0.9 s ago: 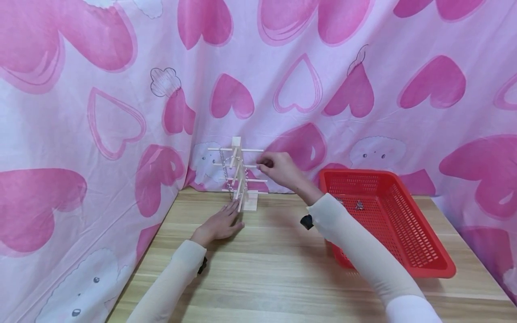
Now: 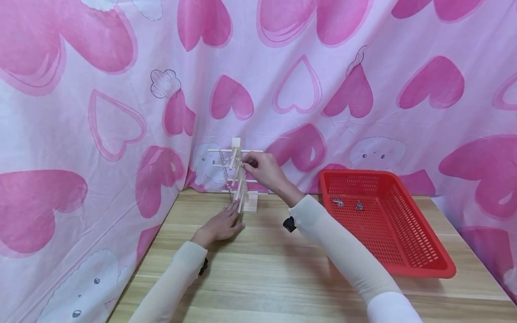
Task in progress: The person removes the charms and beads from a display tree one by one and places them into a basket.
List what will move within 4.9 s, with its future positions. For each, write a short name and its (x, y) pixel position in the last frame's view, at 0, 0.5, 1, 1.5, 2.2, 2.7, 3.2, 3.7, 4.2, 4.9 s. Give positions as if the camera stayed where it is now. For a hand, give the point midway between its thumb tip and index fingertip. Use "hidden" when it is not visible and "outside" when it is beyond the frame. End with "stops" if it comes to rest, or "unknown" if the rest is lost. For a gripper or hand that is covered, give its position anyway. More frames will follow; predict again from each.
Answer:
white bead necklace: (232, 177) (233, 177) (233, 178) (233, 180) (233, 182) (235, 181) (240, 180) (242, 178) (249, 175) (271, 167)
right hand: (241, 164) (242, 165) (242, 166) (236, 165) (236, 164) (241, 163) (246, 159) (247, 158) (253, 154) (277, 144)

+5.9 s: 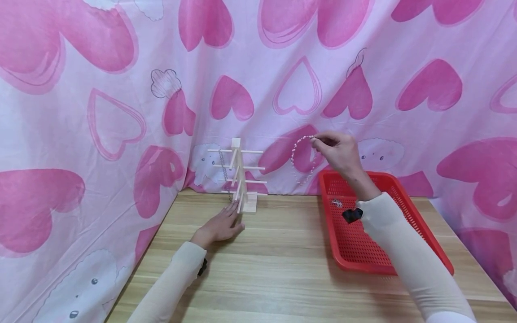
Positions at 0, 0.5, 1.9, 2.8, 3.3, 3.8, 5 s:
white bead necklace: (304, 161) (320, 157) (348, 161) (345, 187) (349, 195) (355, 198) hidden
right hand: (313, 138) (331, 134) (364, 138) (357, 170) (360, 179) (371, 187) unknown

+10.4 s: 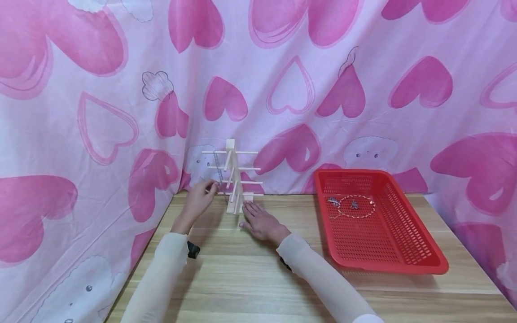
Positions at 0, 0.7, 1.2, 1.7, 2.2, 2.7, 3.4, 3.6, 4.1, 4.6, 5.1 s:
silver chain necklace with charm: (219, 173) (219, 173) (220, 173) (220, 174) (218, 175) (212, 176) (207, 176) (205, 176) (200, 179) stops
left hand: (218, 186) (207, 160) (215, 158) (216, 157) (213, 155) (205, 154) (198, 154) (196, 154) (192, 155) stops

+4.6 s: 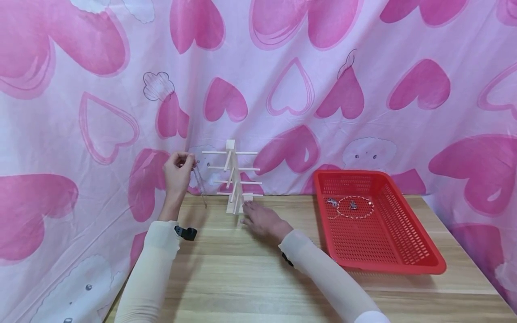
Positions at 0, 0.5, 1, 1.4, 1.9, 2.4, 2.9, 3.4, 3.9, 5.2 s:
silver chain necklace with charm: (200, 182) (200, 183) (205, 183) (208, 183) (216, 183) (233, 183) (254, 182) (280, 182) (299, 183) (356, 190)
left hand: (191, 156) (191, 156) (196, 155) (201, 154) (211, 154) (230, 152) (256, 151) (284, 150) (310, 151) (369, 162)
right hand: (242, 215) (250, 213) (258, 202) (266, 194) (283, 187) (303, 183) (328, 179) (356, 182) (385, 188) (402, 208)

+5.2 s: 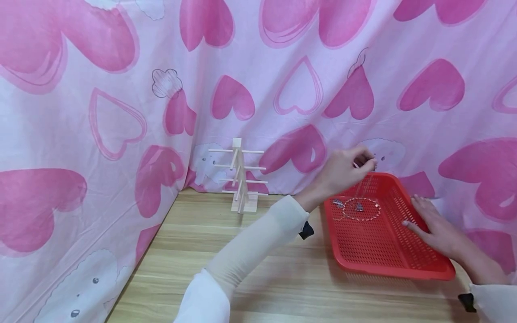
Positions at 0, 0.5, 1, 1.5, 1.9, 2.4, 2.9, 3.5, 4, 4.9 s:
silver chain necklace with charm: (364, 192) (365, 206) (361, 220) (356, 232) (356, 235) stops
left hand: (379, 163) (383, 177) (386, 194) (383, 209) (377, 219) (372, 231) (366, 232) (368, 231) (368, 215) (318, 170)
right hand: (410, 211) (408, 212) (406, 213) (407, 213) (407, 213) (406, 213) (406, 213) (406, 213) (401, 209) (359, 187)

